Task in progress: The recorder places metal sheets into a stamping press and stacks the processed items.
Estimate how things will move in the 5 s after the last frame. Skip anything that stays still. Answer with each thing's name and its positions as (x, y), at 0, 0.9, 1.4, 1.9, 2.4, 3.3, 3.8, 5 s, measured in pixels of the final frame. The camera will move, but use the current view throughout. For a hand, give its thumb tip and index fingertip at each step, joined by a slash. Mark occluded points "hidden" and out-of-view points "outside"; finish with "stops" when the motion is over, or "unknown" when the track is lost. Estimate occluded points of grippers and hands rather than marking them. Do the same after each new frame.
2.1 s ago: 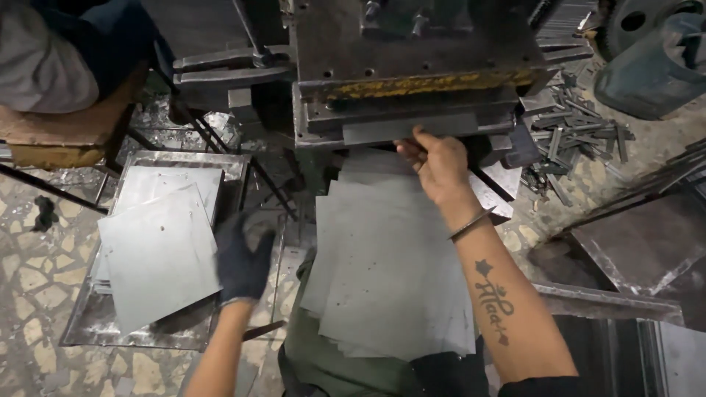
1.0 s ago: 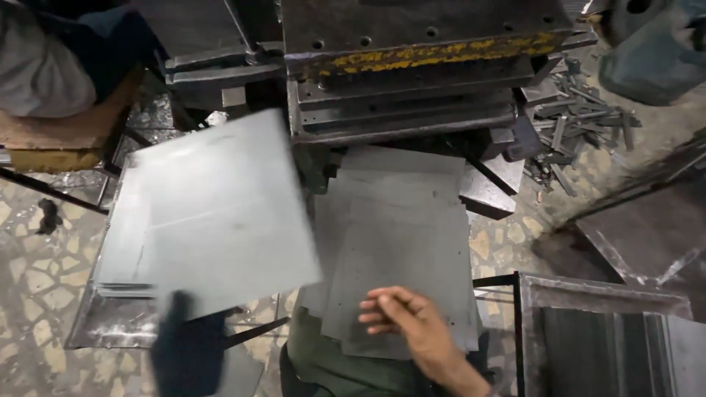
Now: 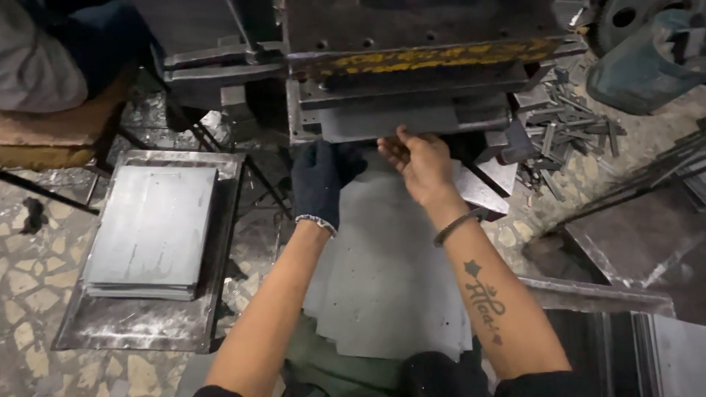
grey metal sheet: (392, 121) (401, 123) (402, 123) (379, 229) (404, 268) stops
grey metal sheet: (152, 225) (152, 225) (152, 225) (125, 229) (133, 230) (386, 127) (395, 120) (402, 126)
left hand: (323, 146)/(335, 144) (336, 144)/(349, 152) (340, 168)/(329, 170) (170, 240)/(153, 239) (169, 262)/(145, 238) (324, 173)/(336, 163) (334, 144)/(345, 147) (203, 269)/(191, 256)
right hand: (400, 126)/(407, 133) (413, 122)/(415, 131) (416, 135)/(418, 142) (410, 285)/(395, 300) (391, 284)/(377, 302) (394, 134)/(394, 140) (398, 127)/(401, 132) (412, 137)/(409, 137)

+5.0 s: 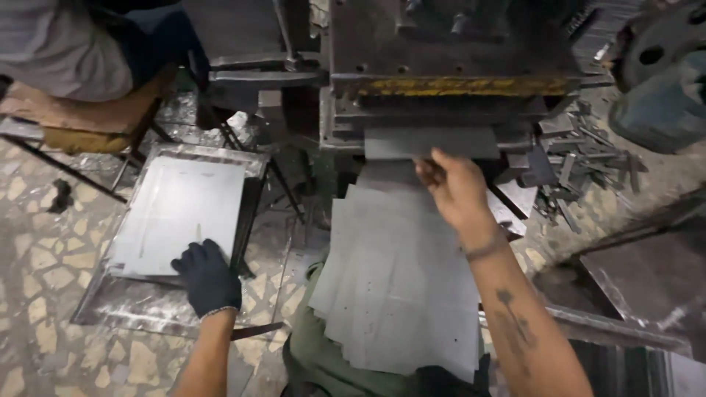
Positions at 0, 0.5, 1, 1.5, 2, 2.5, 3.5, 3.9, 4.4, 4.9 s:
grey metal sheet: (430, 143) (406, 279) (406, 279) (406, 279) (406, 279) (406, 279) (406, 279) (406, 279) hidden hidden
grey metal sheet: (180, 217) (170, 233) (163, 237) (141, 293) (228, 231) (423, 161) (435, 143) (433, 144) (433, 204) (457, 285)
grey metal sheet: hidden hidden hidden (142, 241) (142, 241) (142, 241) (142, 241) (179, 239) (139, 221) (367, 219)
left hand: (220, 263)/(210, 250) (130, 275)/(73, 285) (282, 176)/(261, 150) (120, 358)/(103, 363) (166, 317)/(173, 308) (363, 186)/(359, 186) (355, 179)/(358, 187) (259, 265)/(214, 242) (173, 280)/(160, 272) (294, 279)/(293, 269)
right hand: (439, 155)/(436, 156) (433, 309)/(416, 320) (469, 292)/(449, 300) (460, 307)/(440, 316) (378, 318)/(368, 314) (428, 185)/(420, 194) (437, 146)/(439, 154) (434, 145)/(437, 152) (440, 278)/(417, 293) (393, 321)/(385, 317)

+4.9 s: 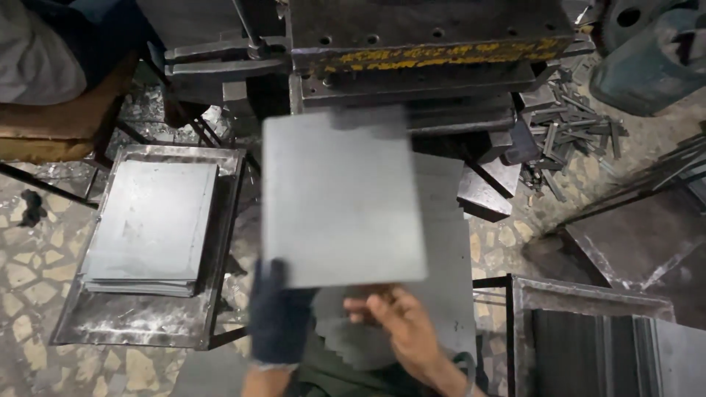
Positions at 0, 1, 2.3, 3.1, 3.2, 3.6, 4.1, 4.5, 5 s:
grey metal sheet: (342, 198) (403, 115) (402, 229) (404, 270) stops
grey metal sheet: (152, 221) (152, 221) (163, 215) (407, 114) (408, 113) (409, 113) (407, 114) (400, 116) (405, 109)
grey metal sheet: hidden hidden hidden (154, 214) (154, 214) (154, 214) (154, 214) (137, 213) (150, 211)
left hand: (273, 266)/(273, 255) (350, 135)/(353, 141) (131, 296)/(113, 274) (338, 152)/(352, 147) (335, 144)/(349, 141) (349, 130)/(355, 136) (194, 184)/(204, 174) (215, 241)/(185, 230) (216, 261)/(196, 237)
right hand: (377, 300)/(369, 296) (416, 121)/(420, 125) (420, 297)/(401, 304) (407, 127)/(406, 134) (406, 123)/(405, 129) (406, 122)/(404, 129) (410, 124)/(407, 128) (405, 120)/(404, 126) (407, 119)/(408, 124)

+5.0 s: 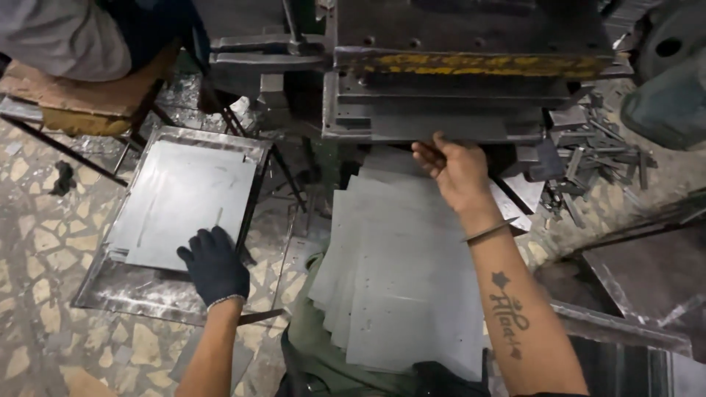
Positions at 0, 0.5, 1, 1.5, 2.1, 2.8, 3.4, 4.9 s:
grey metal sheet: (437, 126) (439, 129) (444, 132) (415, 287) (415, 287) (415, 287) (415, 287) hidden
grey metal sheet: (182, 206) (193, 213) (189, 203) (355, 223) (426, 137) (443, 131) (444, 129) (400, 282)
left hand: (233, 257)/(217, 233) (244, 248)/(213, 233) (191, 228)/(181, 222) (275, 277)/(275, 254) (376, 142)/(379, 146) (404, 137)/(387, 141) (406, 140)/(395, 143) (316, 210)/(326, 222)
right hand: (437, 134)/(437, 140) (438, 130)/(439, 140) (447, 140)/(440, 143) (403, 327)/(388, 317) (431, 152)/(428, 157) (447, 137)/(451, 144) (452, 136)/(457, 146) (514, 283)/(499, 277)

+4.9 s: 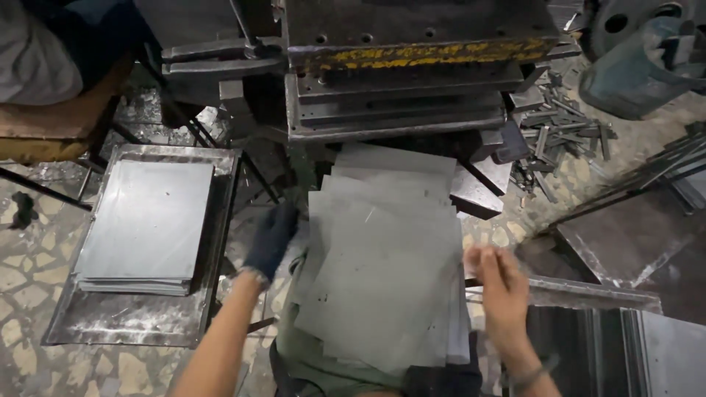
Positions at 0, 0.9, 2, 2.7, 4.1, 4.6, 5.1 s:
grey metal sheet: (148, 221) (148, 221) (137, 210) (132, 220) (114, 217) (370, 156) (383, 107)
left hand: (288, 205)/(300, 217) (269, 169)/(273, 171) (190, 245)/(176, 239) (123, 244)/(66, 244) (81, 305)/(69, 285) (322, 211)/(323, 194) (333, 126)/(332, 134)
right hand: (484, 256)/(471, 253) (481, 220)/(475, 213) (386, 239)/(378, 232) (388, 240)/(379, 240) (382, 252)/(369, 252) (390, 222)/(376, 226) (396, 116)/(396, 123)

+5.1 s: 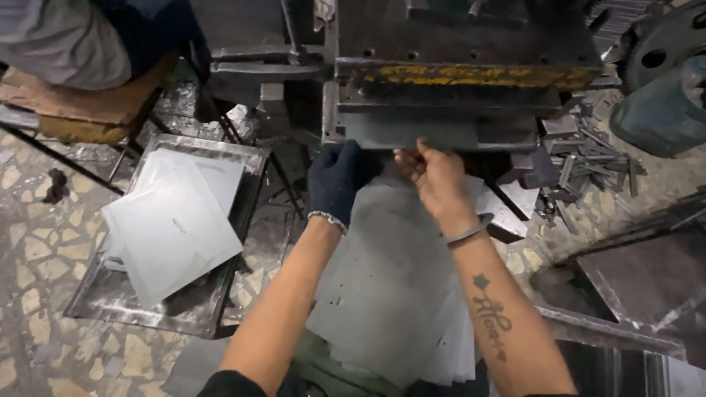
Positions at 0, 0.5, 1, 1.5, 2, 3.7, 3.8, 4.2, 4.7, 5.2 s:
grey metal sheet: (410, 130) (435, 135) (438, 134) (442, 134) (441, 140) (392, 302) stops
grey metal sheet: (173, 229) (173, 229) (173, 229) (173, 229) (173, 229) (154, 202) (176, 198) (319, 177) (395, 162) (417, 149)
left hand: (358, 144)/(356, 151) (384, 146)/(380, 152) (391, 143)/(391, 155) (392, 140)/(392, 154) (398, 152)/(392, 157) (133, 257)/(101, 245) (113, 256)/(128, 239) (275, 233)/(281, 228) (377, 203)/(381, 220) (391, 162)/(390, 182)
right hand: (421, 138)/(420, 144) (442, 137)/(443, 147) (444, 134)/(445, 146) (448, 130)/(446, 144) (451, 145)/(444, 155) (413, 318)/(395, 323) (410, 316)/(392, 320) (410, 309)/(390, 311) (430, 218)/(418, 221) (441, 177)/(442, 187)

